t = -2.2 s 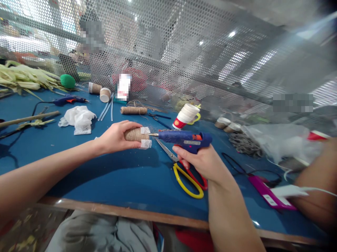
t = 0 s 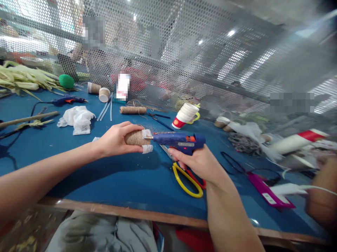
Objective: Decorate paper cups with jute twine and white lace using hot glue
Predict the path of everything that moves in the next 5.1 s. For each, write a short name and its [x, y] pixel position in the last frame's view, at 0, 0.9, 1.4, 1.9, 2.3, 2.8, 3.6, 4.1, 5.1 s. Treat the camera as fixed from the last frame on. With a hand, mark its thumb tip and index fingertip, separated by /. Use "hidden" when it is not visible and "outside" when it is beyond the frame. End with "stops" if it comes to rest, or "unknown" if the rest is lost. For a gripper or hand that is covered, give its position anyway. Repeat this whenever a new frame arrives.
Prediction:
left hand: [142, 149]/[143, 130] [142, 148]/[143, 129] [142, 148]/[143, 129] [142, 148]/[143, 129] [142, 149]/[143, 130] [141, 149]/[143, 129] [142, 149]/[143, 129] [141, 146]/[142, 128] [142, 141]/[140, 126]
right hand: [167, 149]/[175, 157] [171, 147]/[177, 154] [172, 147]/[179, 153] [171, 148]/[180, 156] [171, 149]/[181, 160] [171, 148]/[180, 159] [167, 150]/[174, 159] [169, 149]/[172, 157] [161, 138]/[156, 133]

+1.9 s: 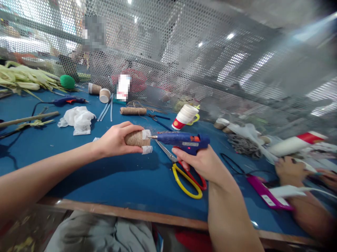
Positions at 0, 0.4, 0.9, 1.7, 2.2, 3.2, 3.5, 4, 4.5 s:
blue hot glue gun: [186, 141] [185, 142] [186, 142] [180, 143] [182, 141] [178, 141] stops
left hand: [142, 149]/[143, 130] [142, 149]/[143, 130] [141, 149]/[143, 130] [142, 149]/[143, 130] [141, 147]/[143, 129] [142, 142]/[140, 126] [144, 142]/[141, 128] [145, 148]/[143, 127] [141, 139]/[139, 141]
right hand: [171, 149]/[179, 157] [171, 150]/[181, 161] [171, 149]/[180, 159] [167, 151]/[174, 160] [169, 150]/[171, 158] [161, 139]/[156, 134] [147, 143]/[145, 141] [148, 143]/[147, 143] [146, 145]/[147, 148]

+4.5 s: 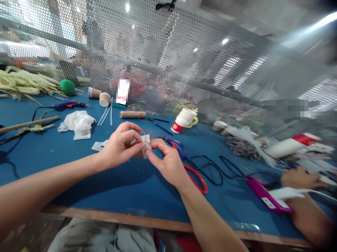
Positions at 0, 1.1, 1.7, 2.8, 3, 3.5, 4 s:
left hand: [143, 144]/[140, 145] [147, 145]/[143, 140] [150, 157]/[143, 141] [147, 139]/[142, 145] stops
right hand: [147, 150]/[148, 153] [150, 148]/[147, 147] [149, 144]/[152, 155] [170, 133]/[165, 145] [163, 136]/[153, 143] [151, 141]/[153, 137] [153, 140]/[155, 136]

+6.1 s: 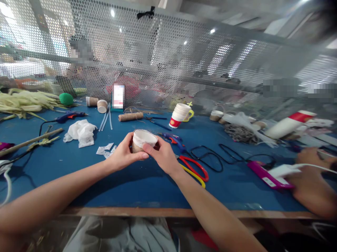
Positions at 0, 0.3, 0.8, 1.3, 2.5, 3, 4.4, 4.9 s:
jute-wrapped paper cup with white lace trim: [143, 143] [144, 144] [141, 144] [140, 143] [135, 141] [135, 141] [131, 135] [131, 134]
blue hot glue gun: [175, 141] [175, 141] [175, 141] [175, 140] [174, 139] [172, 139] [173, 139] [176, 133]
left hand: [149, 154]/[142, 137] [144, 145]/[144, 138] [143, 143]/[140, 138] [140, 143]/[141, 134] [136, 137]/[139, 135] [136, 138]/[139, 135] [134, 133]/[134, 127] [131, 132]/[135, 127]
right hand: [142, 144]/[144, 139] [143, 145]/[144, 137] [175, 123]/[172, 126] [173, 139]/[174, 138] [164, 146]/[169, 151] [164, 145]/[168, 150] [164, 146]/[167, 149] [166, 140]/[165, 146]

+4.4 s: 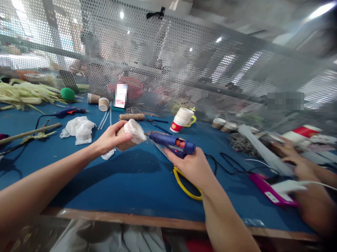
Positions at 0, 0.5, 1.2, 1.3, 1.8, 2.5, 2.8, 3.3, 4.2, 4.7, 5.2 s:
blue hot glue gun: [175, 143] [179, 137] [168, 136] [169, 136] [173, 140] [180, 138] [177, 136] [176, 139] [182, 136] [173, 135] [175, 142]
left hand: [134, 133]/[134, 127] [131, 132]/[135, 127] [123, 127]/[141, 135] [123, 126]/[141, 135] [129, 133]/[138, 134] [125, 134]/[137, 134] [122, 132]/[137, 133] [125, 131]/[136, 130] [128, 140]/[138, 129] [127, 137]/[138, 124] [131, 140]/[138, 130]
right hand: [164, 149]/[168, 153] [167, 143]/[166, 150] [163, 142]/[161, 150] [162, 142]/[160, 152] [161, 146]/[161, 154] [167, 145]/[165, 152] [167, 142]/[165, 152] [162, 145]/[161, 153] [171, 142]/[168, 150] [164, 141]/[162, 151] [163, 148]/[164, 156]

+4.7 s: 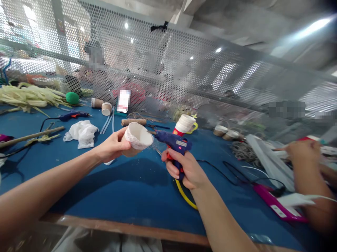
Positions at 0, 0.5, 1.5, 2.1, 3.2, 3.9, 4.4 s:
jute-wrapped paper cup with white lace trim: [137, 139] [135, 143] [135, 145] stops
blue hot glue gun: [175, 143] [177, 150] [180, 151] [179, 152] [179, 151] [185, 150] [182, 154]
left hand: [130, 144]/[141, 131] [134, 147]/[140, 137] [135, 146]/[141, 141] [134, 146]/[140, 140] [134, 149]/[139, 142] [131, 150]/[139, 142] [133, 152]/[140, 141]
right hand: [167, 149]/[164, 159] [165, 156]/[166, 164] [167, 157]/[173, 164] [167, 157]/[169, 160] [167, 160]/[177, 170] [172, 159]/[174, 165] [171, 161]/[185, 177]

